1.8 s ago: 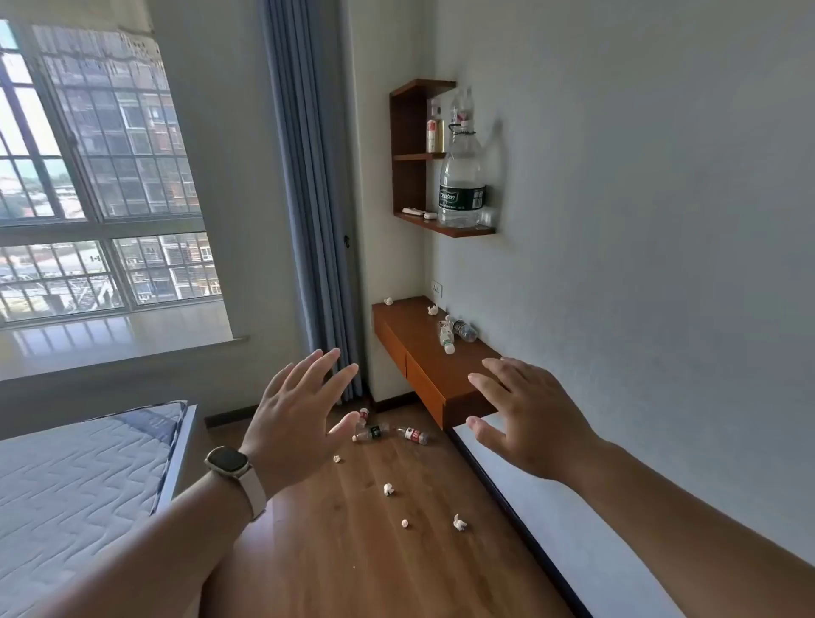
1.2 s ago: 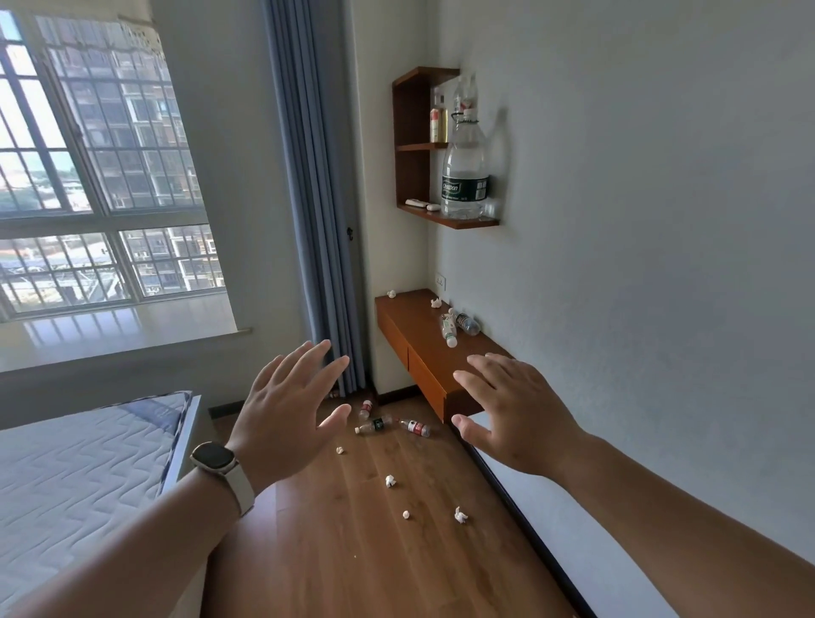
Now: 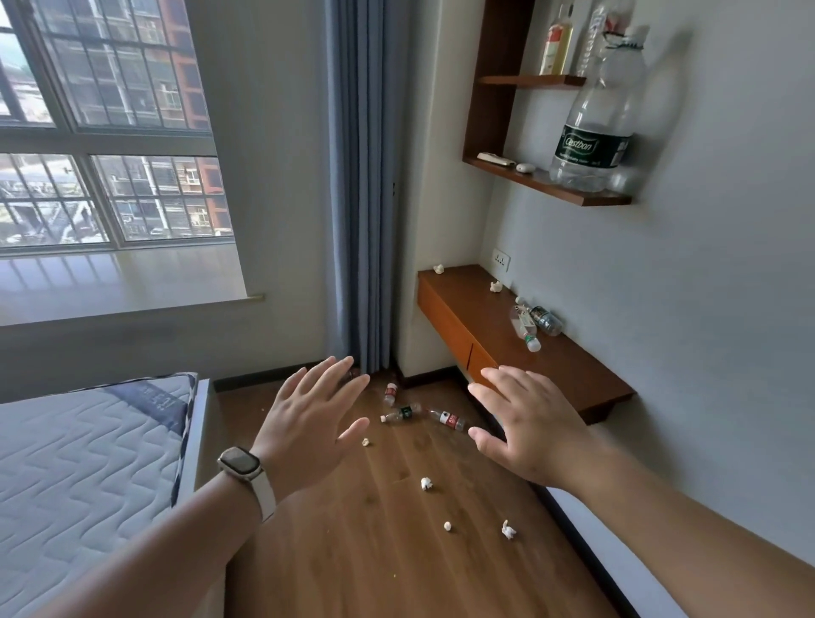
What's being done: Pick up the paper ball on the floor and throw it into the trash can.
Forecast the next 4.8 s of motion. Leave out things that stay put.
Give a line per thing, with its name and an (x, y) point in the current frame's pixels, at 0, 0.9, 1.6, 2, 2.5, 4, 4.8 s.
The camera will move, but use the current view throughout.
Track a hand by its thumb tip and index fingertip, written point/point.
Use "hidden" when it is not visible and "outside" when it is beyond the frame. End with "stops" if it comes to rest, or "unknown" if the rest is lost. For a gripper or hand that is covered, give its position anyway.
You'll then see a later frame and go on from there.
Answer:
crumpled white paper ball: (427, 483) (427, 483) (427, 483) (427, 483) (427, 483) (417, 427) (471, 346)
small white paper ball: (448, 525) (448, 525) (448, 525) (448, 525) (448, 525) (448, 459) (507, 378)
left hand: (363, 422)/(360, 382) (379, 286)/(377, 270) (372, 308)/(379, 303) (400, 364)/(408, 354) (422, 457)/(426, 450) (422, 429)/(419, 427) (475, 349)/(476, 344)
right hand: (476, 427)/(479, 393) (443, 296)/(446, 287) (409, 324)/(421, 319) (431, 384)/(440, 384) (439, 490)/(444, 487) (444, 458)/(448, 456) (499, 375)/(504, 372)

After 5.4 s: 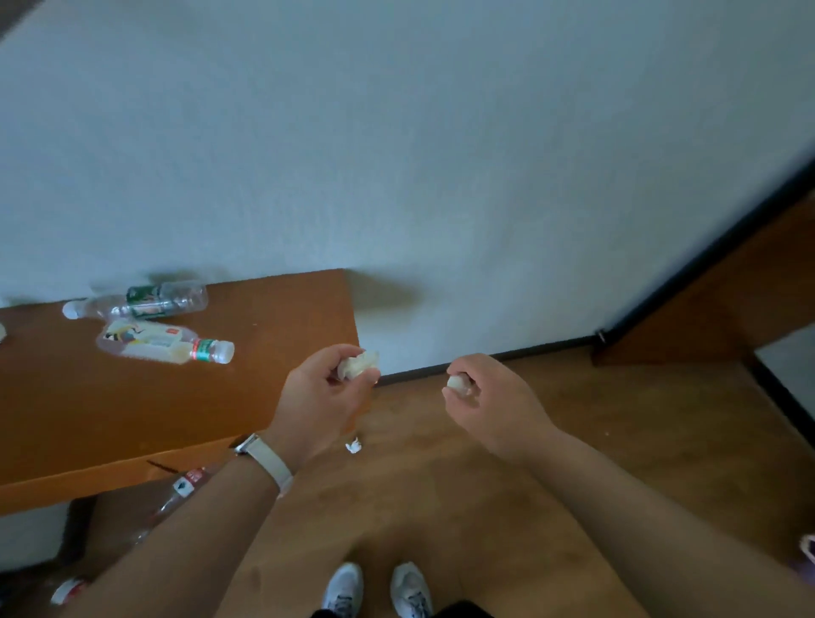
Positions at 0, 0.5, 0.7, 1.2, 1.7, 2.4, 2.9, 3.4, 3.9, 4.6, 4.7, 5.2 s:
crumpled white paper ball: (358, 366) (585, 377) (711, 405) outside outside outside outside outside outside outside outside outside
small white paper ball: (460, 384) (687, 449) outside outside outside outside outside outside outside outside outside outside
left hand: (376, 373)/(369, 357) (590, 392)/(593, 375) (714, 422)/(715, 406) outside outside outside outside outside outside outside outside outside
right hand: (446, 391)/(448, 380) (675, 441)/(680, 431) (814, 487)/outside outside outside outside outside outside outside outside outside outside

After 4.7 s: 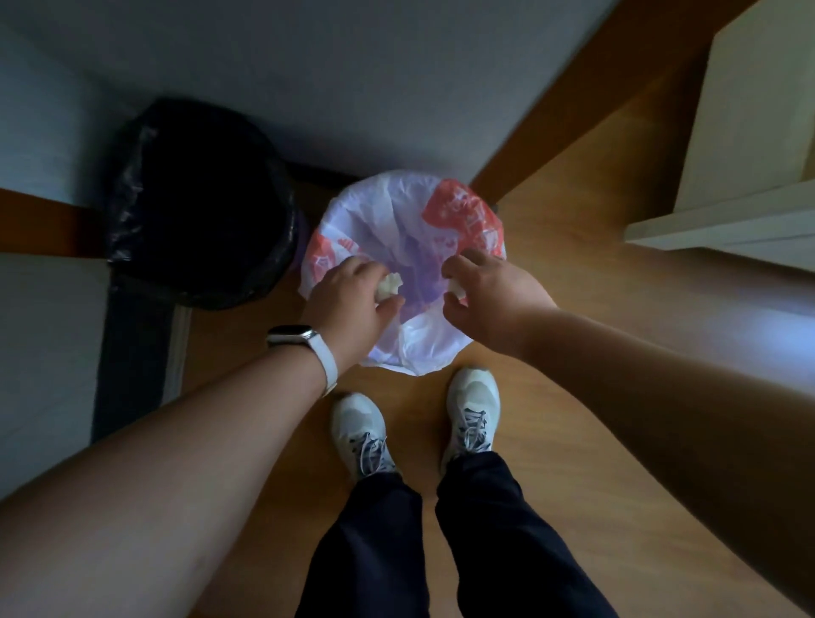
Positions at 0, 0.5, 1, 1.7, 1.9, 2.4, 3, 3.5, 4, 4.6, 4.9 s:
crumpled white paper ball: (388, 285) (410, 268) hidden hidden hidden hidden hidden hidden hidden hidden hidden
small white paper ball: (455, 289) (427, 265) hidden hidden hidden hidden hidden hidden hidden hidden hidden
left hand: (394, 298)/(380, 278) (394, 322)/(379, 268) unknown
right hand: (450, 296)/(448, 278) (477, 308)/(491, 269) unknown

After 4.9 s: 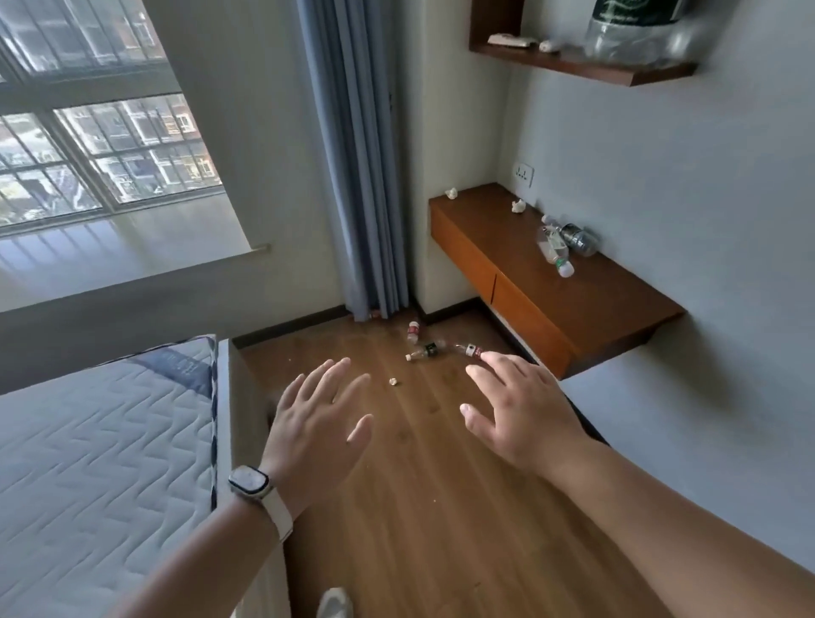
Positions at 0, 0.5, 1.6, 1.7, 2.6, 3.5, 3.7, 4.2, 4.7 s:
small white paper ball: (393, 381) (393, 381) (393, 381) (393, 381) (393, 381) (432, 401) (441, 406) (470, 413) (462, 388)
crumpled white paper ball: (543, 452) (543, 452) (543, 452) (543, 452) (543, 452) (543, 452) (543, 452) (532, 459) (496, 410)
left hand: (365, 421)/(361, 384) (302, 337)/(313, 313) (406, 272)/(412, 262) (413, 272)/(419, 264) (409, 369)/(411, 363) (409, 393)/(410, 393) (440, 404)/(443, 404) (471, 414)/(474, 411) (460, 389)/(466, 386)
right hand: (468, 406)/(477, 378) (379, 332)/(402, 313) (472, 278)/(485, 273) (478, 280)/(491, 276) (486, 412)/(499, 411) (517, 448)/(531, 444) (526, 450)/(538, 448) (530, 457)/(532, 456) (491, 408)/(493, 406)

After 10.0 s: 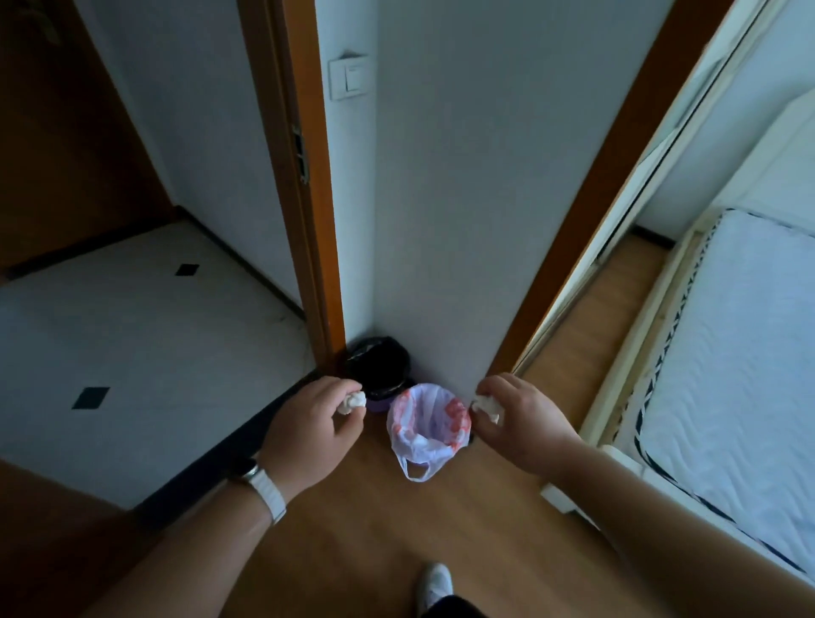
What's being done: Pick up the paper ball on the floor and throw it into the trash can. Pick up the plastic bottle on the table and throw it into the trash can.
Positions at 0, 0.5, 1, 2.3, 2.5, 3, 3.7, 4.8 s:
small white paper ball: (353, 403) (398, 335) (423, 335) (436, 379) (436, 379) hidden hidden hidden
crumpled white paper ball: (488, 408) (475, 366) (466, 356) (441, 379) (441, 379) hidden hidden hidden
left hand: (360, 409)/(360, 395) (406, 341)/(404, 337) (424, 344)/(426, 338) (423, 382)/(427, 376) (430, 362)/(436, 357) (470, 344)/(485, 337) (756, 498)/(786, 488) outside
right hand: (471, 418)/(475, 398) (465, 369)/(466, 357) (461, 358)/(463, 350) (450, 397)/(460, 396) (456, 381)/(469, 379) (512, 353)/(537, 353) outside unknown

